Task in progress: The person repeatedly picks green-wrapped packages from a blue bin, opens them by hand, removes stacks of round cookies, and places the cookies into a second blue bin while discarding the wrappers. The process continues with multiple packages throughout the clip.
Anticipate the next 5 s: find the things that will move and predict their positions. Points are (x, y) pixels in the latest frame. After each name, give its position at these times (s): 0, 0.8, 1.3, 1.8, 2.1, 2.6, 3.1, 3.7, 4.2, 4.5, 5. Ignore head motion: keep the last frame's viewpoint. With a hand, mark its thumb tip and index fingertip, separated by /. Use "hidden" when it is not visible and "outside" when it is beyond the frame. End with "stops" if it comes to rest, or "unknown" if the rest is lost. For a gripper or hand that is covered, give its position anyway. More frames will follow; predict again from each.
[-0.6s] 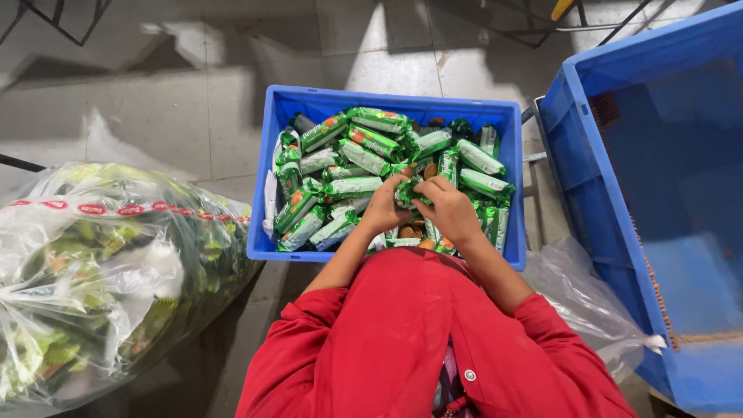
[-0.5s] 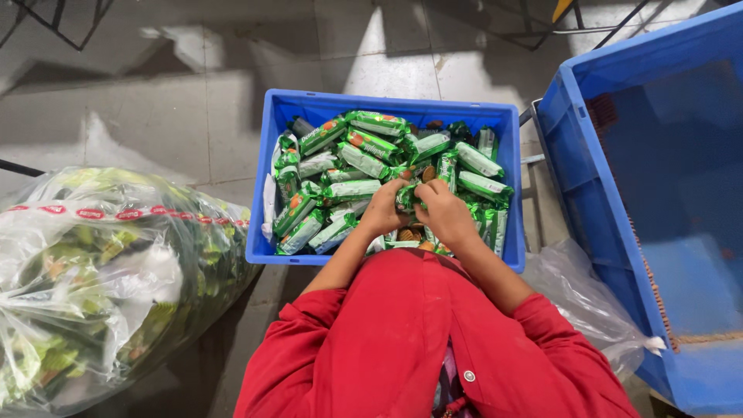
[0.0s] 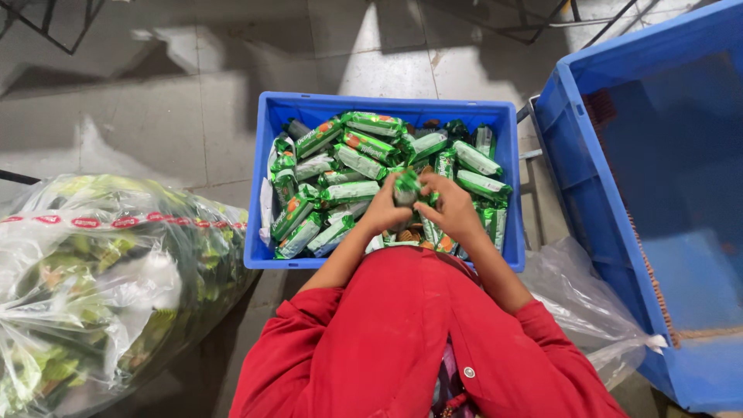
green cookie wrapper: (405, 188) (411, 190) (409, 193) (421, 202) (424, 193) (426, 193) (440, 186) (468, 183) hidden hidden hidden
stack of round brown cookies: hidden hidden (407, 193) (411, 195) (414, 196) (417, 198) (414, 204) (407, 197) (393, 185) (388, 188) (404, 200)
left hand: (409, 210)/(402, 173) (419, 206)/(412, 173) (419, 212)/(418, 187) (418, 205)/(423, 193) (418, 198)/(416, 191) (403, 183)/(414, 183) (405, 177)/(420, 189) (397, 179)/(420, 186) (376, 172)/(402, 183) (371, 172)/(397, 182) (391, 179)/(416, 186)
right hand: (425, 204)/(430, 185) (423, 206)/(428, 190) (417, 206)/(424, 207) (434, 201)/(436, 197) (430, 201)/(435, 193) (437, 195)/(435, 190) (461, 173)/(457, 172) (479, 170)/(482, 163) (396, 214)/(391, 207) (414, 211)/(417, 197) (403, 224)/(404, 162)

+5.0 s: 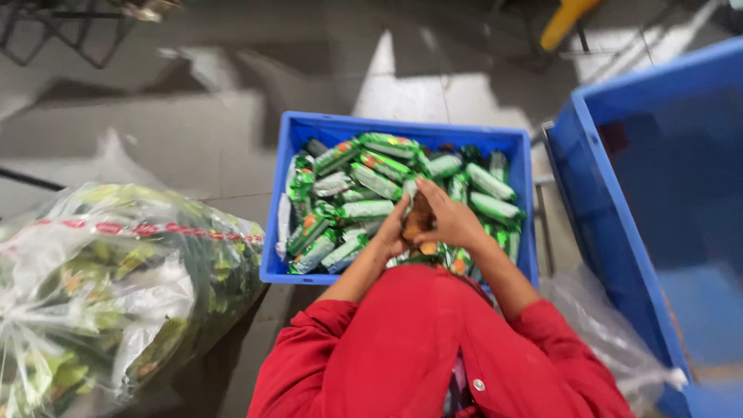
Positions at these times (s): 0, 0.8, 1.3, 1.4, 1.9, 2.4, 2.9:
stack of round brown cookies: (418, 218) (411, 224) (417, 222) (422, 226) (440, 224) (469, 227) (685, 186)
left hand: (405, 197)/(430, 205) (392, 185)/(401, 189) (402, 186)/(405, 188) (402, 187)/(408, 190) (433, 198)/(449, 208) (461, 203)/(475, 211) (424, 224)/(419, 218)
right hand: (417, 241)/(420, 181) (405, 256)/(404, 194) (418, 254)/(410, 209) (423, 249)/(420, 202) (438, 247)/(452, 189) (469, 261)/(487, 197) (663, 214)/(688, 156)

